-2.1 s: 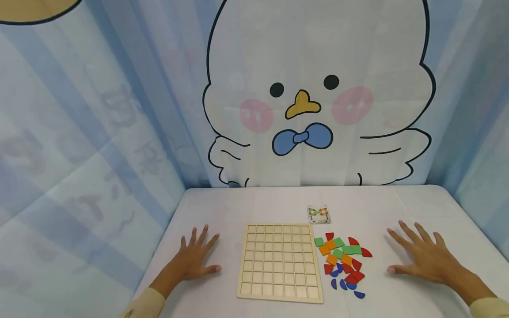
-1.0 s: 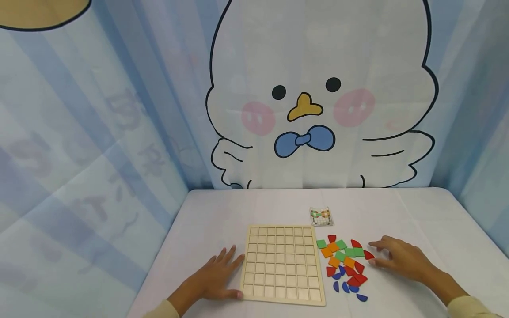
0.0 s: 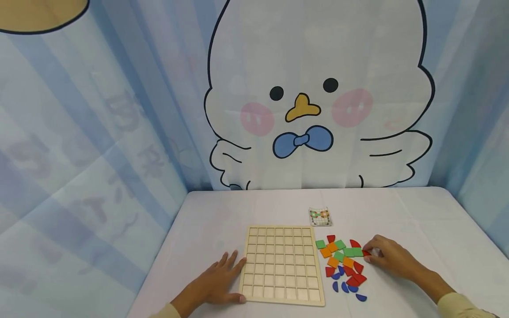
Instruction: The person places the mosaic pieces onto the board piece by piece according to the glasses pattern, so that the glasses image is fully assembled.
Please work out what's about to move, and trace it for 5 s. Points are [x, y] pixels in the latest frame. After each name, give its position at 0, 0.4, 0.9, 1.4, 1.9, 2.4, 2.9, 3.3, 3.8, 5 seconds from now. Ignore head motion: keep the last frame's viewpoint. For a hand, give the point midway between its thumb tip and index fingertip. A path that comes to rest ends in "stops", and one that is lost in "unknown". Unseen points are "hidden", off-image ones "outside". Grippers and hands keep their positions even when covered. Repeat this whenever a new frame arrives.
red quarter-circle tile: [367, 254] [366, 252] [367, 247] [355, 241] [333, 239] [320, 234] [311, 237] [308, 239] stops
right hand: [363, 255] [361, 254] [361, 249] [348, 244] [331, 241] [317, 235] [308, 236] [306, 239] stops

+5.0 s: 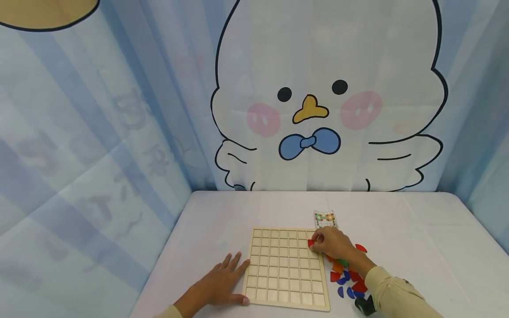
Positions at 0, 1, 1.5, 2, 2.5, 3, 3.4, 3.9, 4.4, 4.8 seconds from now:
orange square tile: [336, 251] [336, 251] [336, 251] [337, 252] [339, 253] [339, 252] [338, 250] [330, 248] [323, 247] [318, 244]
right hand: [312, 244] [330, 246] [335, 249] [335, 252] [337, 254] [335, 251] [334, 251] [329, 248] [322, 247] [319, 242]

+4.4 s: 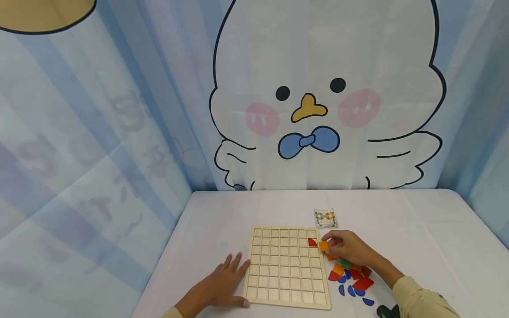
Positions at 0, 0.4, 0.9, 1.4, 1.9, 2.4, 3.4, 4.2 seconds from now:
orange square tile: [324, 246] [319, 243] [315, 241] [310, 241] [308, 241] [304, 241] stops
right hand: [323, 245] [319, 241] [316, 240] [312, 239] [309, 240] [305, 241] [304, 241] [314, 232]

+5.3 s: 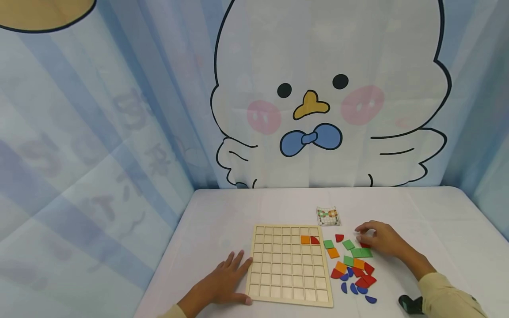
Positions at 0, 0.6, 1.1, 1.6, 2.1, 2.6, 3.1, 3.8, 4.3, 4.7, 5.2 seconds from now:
red quarter-circle tile: [364, 245] [364, 244] [364, 244] [363, 242] [361, 241] [363, 242] [362, 244] [354, 238] [337, 233] [325, 236] [313, 237]
right hand: [356, 235] [359, 240] [366, 243] [366, 239] [363, 241] [361, 241] [360, 244] [352, 241] [334, 235] [322, 236] [311, 237]

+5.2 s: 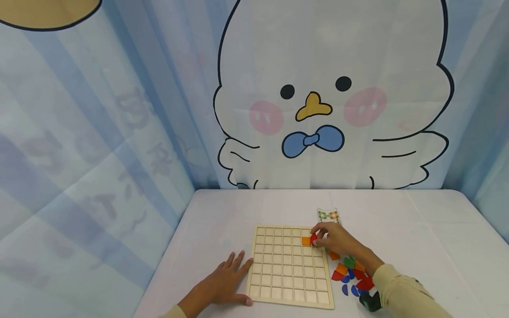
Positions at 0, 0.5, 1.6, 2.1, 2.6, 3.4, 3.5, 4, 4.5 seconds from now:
red quarter-circle tile: [314, 238] [302, 239] [297, 241] stops
right hand: [312, 238] [302, 238] [299, 240] [300, 237] [320, 233] [332, 254] stops

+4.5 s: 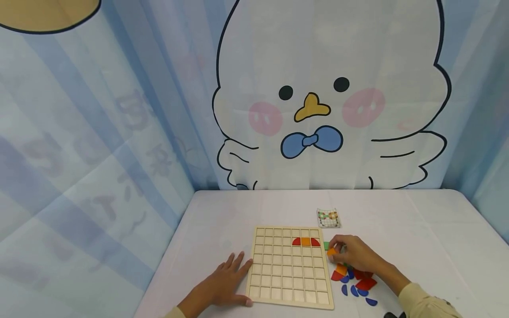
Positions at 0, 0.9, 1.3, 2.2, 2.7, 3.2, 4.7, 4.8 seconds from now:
orange square tile: [332, 253] [323, 249] [320, 249] [312, 247] [306, 247] [303, 250] [297, 251] [297, 251]
right hand: [329, 254] [322, 249] [320, 248] [312, 246] [306, 246] [303, 249] [299, 252] [299, 252]

